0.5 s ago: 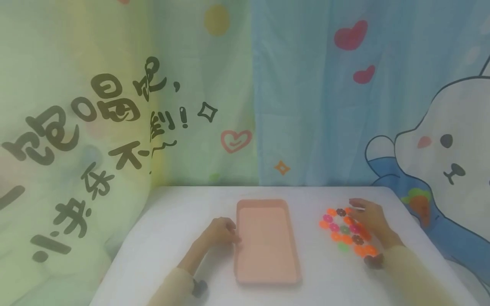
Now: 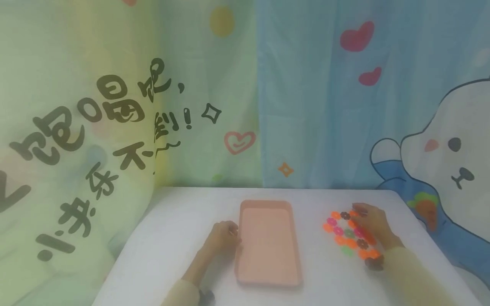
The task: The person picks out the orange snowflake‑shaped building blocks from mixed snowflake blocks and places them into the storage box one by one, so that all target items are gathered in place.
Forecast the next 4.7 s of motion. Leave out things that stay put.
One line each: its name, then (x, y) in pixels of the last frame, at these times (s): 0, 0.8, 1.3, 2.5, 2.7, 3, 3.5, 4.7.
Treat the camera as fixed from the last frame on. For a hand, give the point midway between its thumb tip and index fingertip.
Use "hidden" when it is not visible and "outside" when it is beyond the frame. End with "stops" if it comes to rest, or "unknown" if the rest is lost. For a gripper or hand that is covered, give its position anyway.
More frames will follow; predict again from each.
orange snowflake block: (353, 214) (353, 214) (353, 214) (353, 213) (353, 213) (351, 210) (330, 196) (261, 201)
right hand: (355, 208) (356, 207) (355, 208) (353, 210) (354, 211) (351, 206) (332, 193) (266, 198)

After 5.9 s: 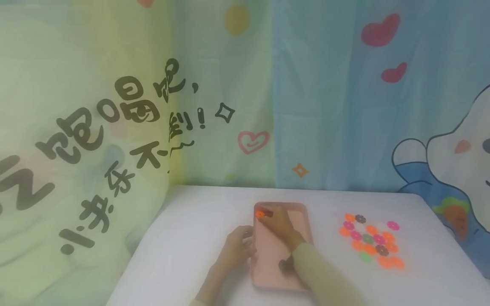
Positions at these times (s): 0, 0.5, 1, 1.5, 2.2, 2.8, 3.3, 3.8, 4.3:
right hand: (264, 209) (264, 209) (265, 208) (268, 203) (332, 195) (353, 215) (353, 214) (352, 214) (350, 205)

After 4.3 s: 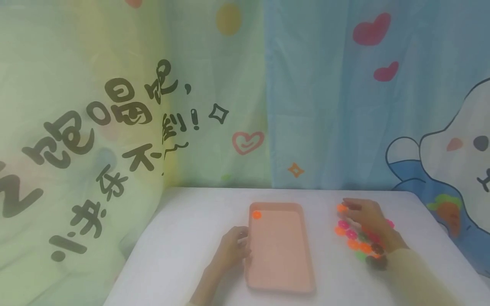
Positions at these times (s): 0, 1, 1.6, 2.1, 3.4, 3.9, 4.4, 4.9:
orange snowflake block: (342, 208) (282, 196) (262, 210) (258, 220) (256, 223) stops
right hand: (345, 204) (288, 193) (269, 207) (264, 214) (263, 217) (263, 217) (263, 213) (287, 193)

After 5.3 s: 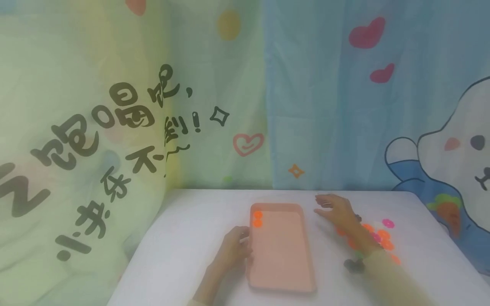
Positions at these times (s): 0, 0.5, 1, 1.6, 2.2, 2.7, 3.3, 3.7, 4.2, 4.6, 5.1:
orange snowflake block: (341, 231) (341, 231) (340, 231) (341, 230) (338, 222) (320, 210) (280, 209) (262, 221) (257, 231) stops
right hand: (319, 202) (337, 220) (340, 226) (342, 226) (338, 217) (322, 206) (285, 205) (268, 215) (263, 224) stops

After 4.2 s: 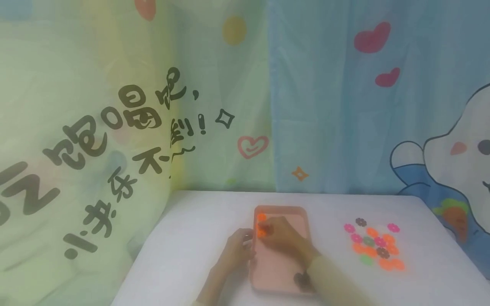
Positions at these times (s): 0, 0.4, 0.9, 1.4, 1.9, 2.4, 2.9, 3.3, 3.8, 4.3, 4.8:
right hand: (267, 227) (268, 227) (268, 228) (268, 227) (268, 223) (309, 201) (359, 215) (371, 227) stops

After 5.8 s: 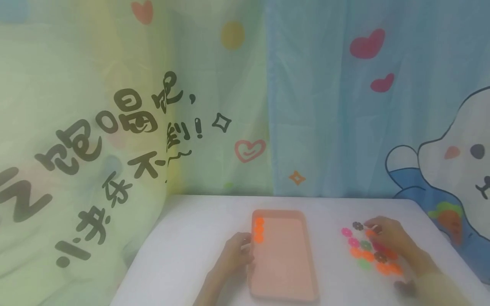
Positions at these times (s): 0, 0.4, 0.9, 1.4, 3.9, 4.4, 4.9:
orange snowflake block: (371, 234) (368, 234) (359, 226) (352, 221) hidden hidden (257, 248)
right hand: (371, 229) (370, 233) (364, 226) (357, 219) unknown

